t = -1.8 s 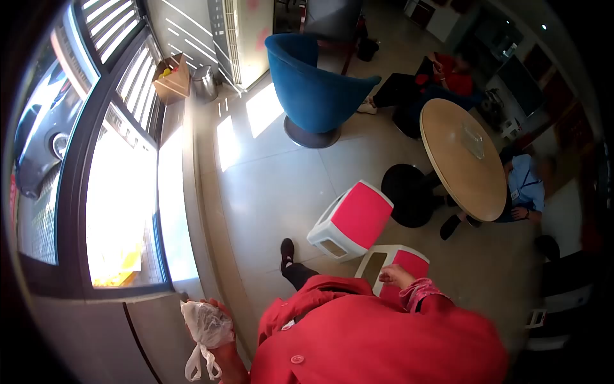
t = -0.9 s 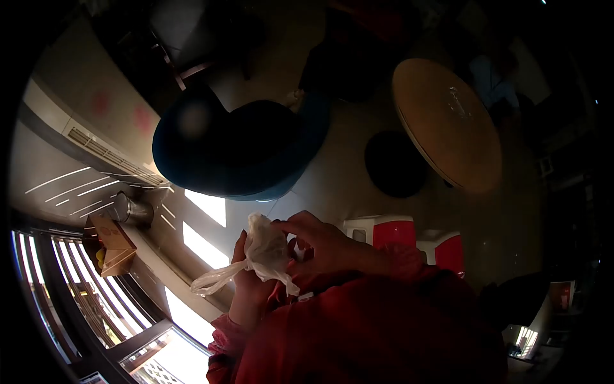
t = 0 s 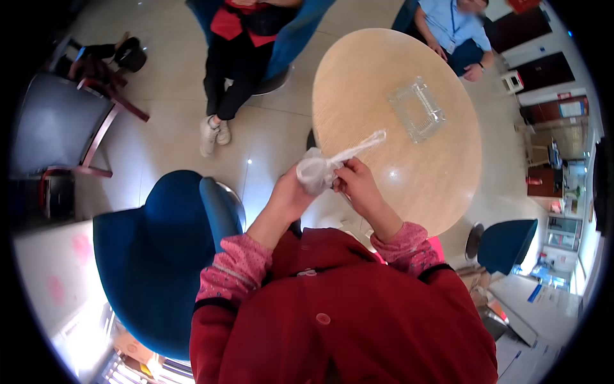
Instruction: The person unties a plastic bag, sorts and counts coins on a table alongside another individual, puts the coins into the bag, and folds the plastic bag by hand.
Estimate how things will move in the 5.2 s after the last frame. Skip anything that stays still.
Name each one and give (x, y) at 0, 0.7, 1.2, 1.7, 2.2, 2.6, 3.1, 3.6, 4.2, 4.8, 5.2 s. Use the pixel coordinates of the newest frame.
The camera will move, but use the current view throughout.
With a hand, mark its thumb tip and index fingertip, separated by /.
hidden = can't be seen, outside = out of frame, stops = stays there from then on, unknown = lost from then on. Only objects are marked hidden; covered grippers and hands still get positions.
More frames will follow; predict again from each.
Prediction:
white plastic bag of coins: (316, 171) (359, 115) (356, 122) (362, 118) (368, 115) (376, 118) (375, 104) (367, 103) (367, 93) (365, 118) (375, 109)
left hand: (303, 162)/(317, 157) (348, 110)/(357, 105) (349, 119)/(356, 109) (346, 105)/(350, 101) (365, 98)/(364, 97) (366, 116)/(365, 110) (348, 80)/(349, 83) (379, 113)/(390, 105) (343, 119)/(349, 112) (348, 128)/(350, 127) (347, 109)/(355, 105)
right hand: (336, 168)/(333, 165) (385, 118)/(385, 117) (359, 122)/(362, 115) (378, 125)/(380, 126) (377, 119)/(376, 124) (392, 114)/(389, 117) (395, 129)/(393, 133) (410, 120)/(395, 120) (388, 94)/(381, 96) (375, 132)/(372, 114) (382, 118)/(381, 113)

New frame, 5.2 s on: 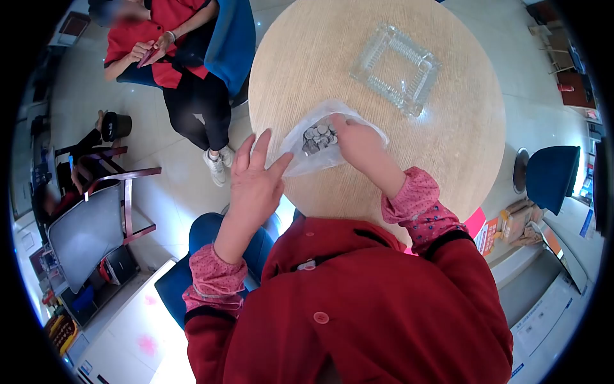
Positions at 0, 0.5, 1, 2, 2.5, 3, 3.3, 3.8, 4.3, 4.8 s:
white plastic bag of coins: (321, 140) (319, 136) (320, 133) (318, 138) (325, 137) (322, 138) (311, 139) (310, 142) stops
handful of silver coins: hidden hidden hidden (336, 102) (357, 67) stops
left hand: (277, 177)/(286, 165) (298, 154)/(300, 127) (298, 155)/(304, 132) (292, 118)/(300, 106) (292, 125)/(299, 112) (295, 143)/(304, 130) (290, 147)/(297, 135) (302, 154)/(305, 142) (314, 196)/(321, 181) (324, 193)/(329, 179)
right hand: (343, 135)/(340, 126) (336, 144)/(332, 120) (317, 153)/(320, 131) (337, 98)/(332, 96) (359, 78)/(352, 64) (335, 140)/(331, 133) (316, 145)/(316, 128) (314, 155)/(307, 131) (317, 150)/(313, 131) (319, 152)/(318, 139)

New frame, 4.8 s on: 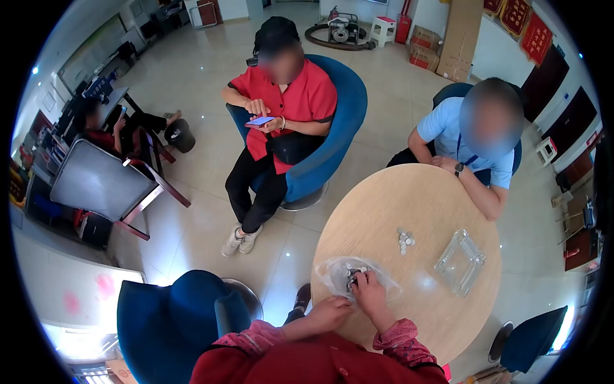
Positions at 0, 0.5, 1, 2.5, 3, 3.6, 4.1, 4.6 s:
white plastic bag of coins: (351, 278) (351, 278) (351, 278) (351, 278) (359, 280) (359, 281) (359, 281) (366, 286)
left hand: (344, 316)/(352, 308) (338, 316)/(347, 311) (333, 316)/(341, 312) (336, 284)/(344, 274) (334, 280)/(343, 266) (308, 142)/(306, 129) (357, 260)/(362, 249) (358, 275)/(363, 266)
right hand: (352, 286)/(357, 277) (353, 289)/(356, 277) (354, 287)/(355, 278) (357, 288)/(358, 279) (362, 286)/(363, 278) (392, 253)/(391, 250) (391, 258)/(394, 249) (387, 288)/(394, 275)

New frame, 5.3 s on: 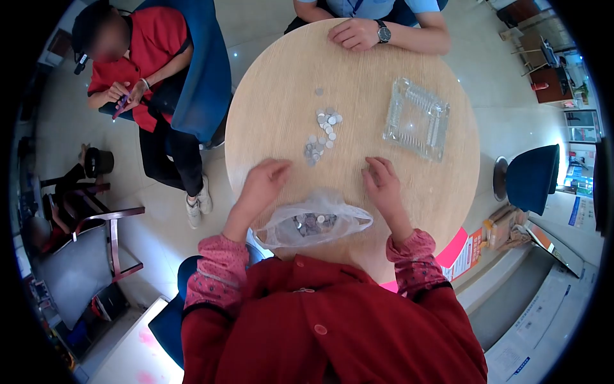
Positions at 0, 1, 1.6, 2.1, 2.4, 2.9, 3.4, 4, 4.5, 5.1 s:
silver coin: (319, 91) (287, 86) (281, 91) stops
silver coin: hidden hidden (320, 125) (273, 103) (278, 102) (286, 99) stops
silver coin: hidden hidden hidden hidden hidden (311, 112) (308, 133) (279, 111) (263, 123) (263, 123)
left hand: (287, 176)/(290, 166) (286, 100)/(288, 91) (316, 128)/(319, 120) (282, 108)/(282, 98) (315, 120)/(318, 109) (310, 116)/(310, 110) (311, 136)/(311, 136) (279, 108)/(278, 115) (271, 108)/(268, 110) (329, 113)/(331, 111)
right hand: (363, 175)/(367, 162) (354, 166)/(355, 152) (354, 166)/(356, 153) (354, 166)/(355, 152) (354, 167)/(356, 153) (354, 166)/(356, 153) (339, 142)/(342, 128) (302, 100)/(298, 95) (359, 131)/(358, 119) (362, 163)/(362, 155)

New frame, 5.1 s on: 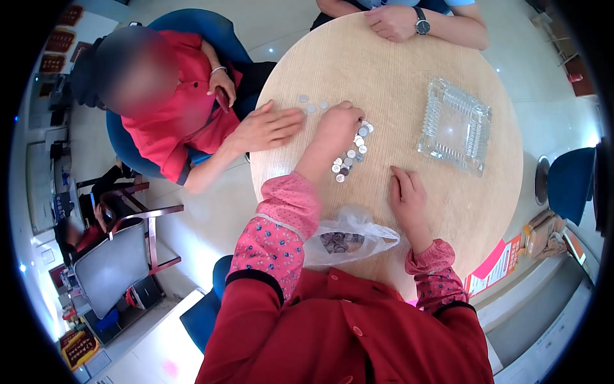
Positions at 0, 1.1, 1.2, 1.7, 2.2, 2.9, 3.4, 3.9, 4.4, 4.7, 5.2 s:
silver coin: hidden (327, 140) (314, 131) (309, 128) (309, 128) hidden hidden hidden hidden hidden hidden
silver coin: hidden hidden hidden hidden (363, 138) (360, 136) (332, 103) stops
silver coin: hidden hidden hidden hidden hidden hidden hidden (362, 124) (335, 98) stops
left hand: (358, 123)/(361, 120) (328, 138)/(328, 132) (312, 132)/(311, 127) (281, 171)/(285, 164) (310, 174)/(313, 159) (313, 173)/(315, 160) (320, 182)/(324, 169) (317, 180)/(324, 168) (316, 180)/(324, 168) (317, 181)/(324, 169) (327, 167)/(330, 153)
right hand: (395, 179)/(394, 170) (396, 178)/(394, 168) (397, 179)/(395, 168) (389, 153)/(387, 144) (367, 144)/(365, 134) (367, 138)/(365, 134) (336, 98)/(336, 87) (367, 127)/(371, 118) (341, 99)/(349, 91) (378, 123)/(380, 114) (369, 146)/(369, 136)

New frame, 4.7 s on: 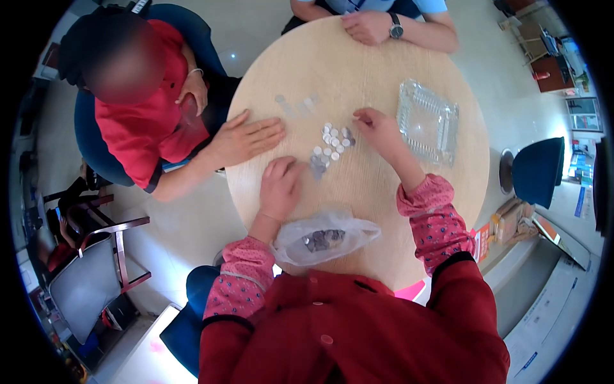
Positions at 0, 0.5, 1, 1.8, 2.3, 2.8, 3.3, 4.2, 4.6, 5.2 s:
silver coin: hidden (349, 138) (345, 135) (313, 96) (291, 101) stops
silver coin: hidden hidden hidden hidden hidden hidden (319, 155) (289, 139) stops
silver coin: hidden hidden hidden hidden hidden hidden hidden hidden (325, 165) (299, 120)
left hand: (296, 179)/(303, 166) (305, 164)/(309, 150) (331, 169)/(333, 149) (315, 182)/(317, 160) (309, 176)/(310, 157) (287, 165)/(286, 152) (315, 160)/(316, 152) (308, 172)/(311, 159) (309, 171)/(308, 166) (311, 180)/(313, 172)
right hand: (355, 121)/(356, 112) (347, 143)/(346, 133) (347, 143)/(346, 133) (323, 96)/(322, 86) (372, 165)/(371, 157) (316, 112)/(309, 95) (315, 117)/(308, 111) (333, 167)/(328, 158) (333, 165)/(332, 158) (300, 118)/(299, 113)

